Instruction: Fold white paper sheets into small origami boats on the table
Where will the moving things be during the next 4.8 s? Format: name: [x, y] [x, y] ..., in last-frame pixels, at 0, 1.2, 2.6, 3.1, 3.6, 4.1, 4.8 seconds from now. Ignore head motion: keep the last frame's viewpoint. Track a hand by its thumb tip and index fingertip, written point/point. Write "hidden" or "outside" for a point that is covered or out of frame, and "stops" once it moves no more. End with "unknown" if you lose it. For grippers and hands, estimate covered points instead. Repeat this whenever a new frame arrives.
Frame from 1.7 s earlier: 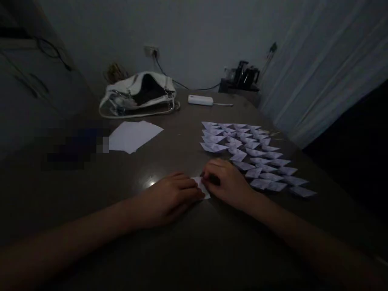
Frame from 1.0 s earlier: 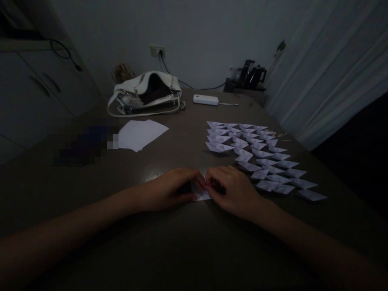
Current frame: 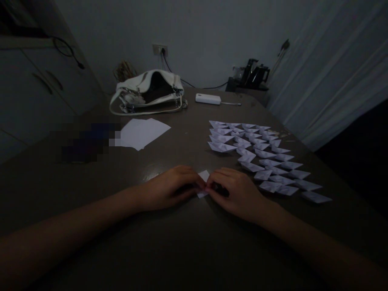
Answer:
folded white origami paper: [202, 184] [203, 186] [203, 183] [202, 182] [202, 176] [205, 171] [206, 174]
left hand: [198, 193]/[206, 192] [197, 197]/[206, 190] [199, 193]/[205, 192] [197, 184]/[200, 181] [194, 177]/[197, 176] [197, 179]/[199, 166] [197, 179]/[193, 171]
right hand: [210, 189]/[210, 190] [204, 197]/[207, 190] [205, 194]/[206, 192] [209, 187]/[208, 188] [207, 183]/[204, 172] [211, 177]/[209, 170] [212, 176]/[214, 173]

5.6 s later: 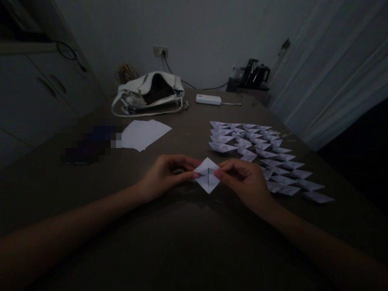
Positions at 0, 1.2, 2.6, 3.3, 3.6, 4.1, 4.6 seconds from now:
folded white origami paper: [208, 175] [208, 178] [205, 187] [201, 179] stops
left hand: [200, 177]/[202, 165] [202, 178]/[203, 169] [206, 183]/[204, 185] [202, 174]/[196, 178] stops
right hand: [214, 173]/[215, 175] [214, 173]/[216, 169] [210, 180]/[210, 178] [212, 172]/[213, 184] stops

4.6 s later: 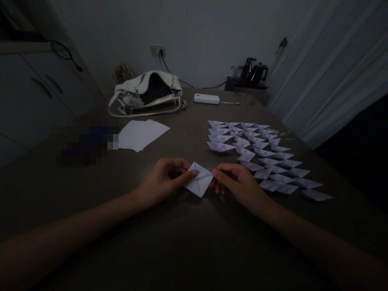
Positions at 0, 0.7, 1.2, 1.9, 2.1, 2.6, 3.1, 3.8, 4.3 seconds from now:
folded white origami paper: [198, 179] [199, 179] [200, 185] [199, 180] [199, 180] [204, 189] [204, 191] [209, 178] [201, 174]
left hand: [200, 173]/[196, 178] [200, 173]/[196, 178] [201, 180]/[198, 183] [200, 174]/[197, 177] [200, 174]/[197, 177] [206, 184]/[205, 181] [207, 189]/[199, 195] [200, 175]/[195, 182] [192, 177]/[197, 173]
right hand: [210, 171]/[211, 182] [214, 167]/[211, 179] [206, 180]/[209, 194] [212, 171]/[213, 185] [212, 173]/[213, 186] [203, 185]/[209, 197] [203, 187]/[205, 195] [210, 171]/[209, 180] [214, 174]/[210, 173]

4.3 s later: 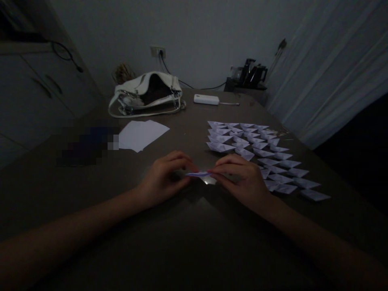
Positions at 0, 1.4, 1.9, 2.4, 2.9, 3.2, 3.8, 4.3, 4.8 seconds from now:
folded white origami paper: [201, 174] [203, 183] [203, 181] [205, 177] [204, 176] [205, 177] [200, 191] [203, 192] [207, 182]
left hand: [192, 177]/[197, 173] [197, 186]/[198, 184] [197, 187]/[196, 184] [198, 180]/[199, 178] [200, 179]/[198, 181] [201, 180]/[198, 183] [204, 187]/[199, 195] [204, 186]/[200, 195] [202, 182]/[195, 196]
right hand: [214, 174]/[209, 173] [209, 184]/[208, 182] [207, 189]/[205, 182] [209, 172]/[208, 169] [212, 168]/[207, 167] [213, 166]/[207, 169] [207, 178]/[202, 183] [208, 178]/[207, 184] [213, 171]/[213, 176]

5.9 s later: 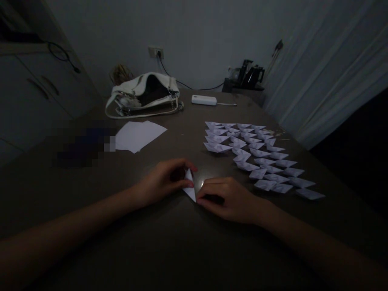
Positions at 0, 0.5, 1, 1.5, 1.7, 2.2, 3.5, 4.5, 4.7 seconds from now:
folded white origami paper: [190, 185] [196, 194] [196, 199] stops
left hand: [195, 185]/[194, 173] [195, 192]/[197, 192] [197, 197]/[201, 199] [195, 197]/[199, 199] stops
right hand: [201, 203]/[198, 203] [206, 180]/[203, 182] [208, 187]/[208, 188] [205, 195]/[205, 197] [204, 199]/[203, 202] [207, 188]/[208, 190] [200, 205]/[200, 209] [201, 204]/[200, 209] [196, 219]/[197, 225]

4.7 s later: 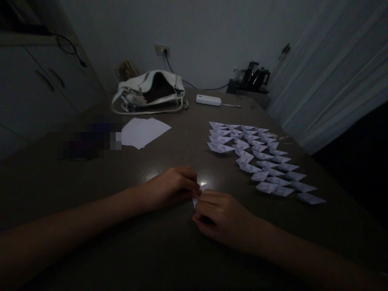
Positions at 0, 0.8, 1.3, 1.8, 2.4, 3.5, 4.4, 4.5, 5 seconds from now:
folded white origami paper: [197, 197] [199, 197] [199, 198] [200, 192] [205, 182] [203, 192] stops
left hand: [197, 195]/[199, 198] [199, 196]/[202, 198] [198, 195]/[201, 198] [198, 203]/[202, 191] [198, 188]/[200, 181] [202, 201]/[200, 195] [200, 201]/[199, 194] [200, 200]/[199, 193] [201, 199]/[202, 185]
right hand: [198, 217]/[199, 222] [215, 181]/[214, 183] [215, 182]/[215, 184] [208, 191]/[205, 186] [207, 186]/[211, 193] [214, 177]/[215, 179] [206, 210]/[207, 214] [207, 207]/[208, 211] [210, 194]/[202, 184]

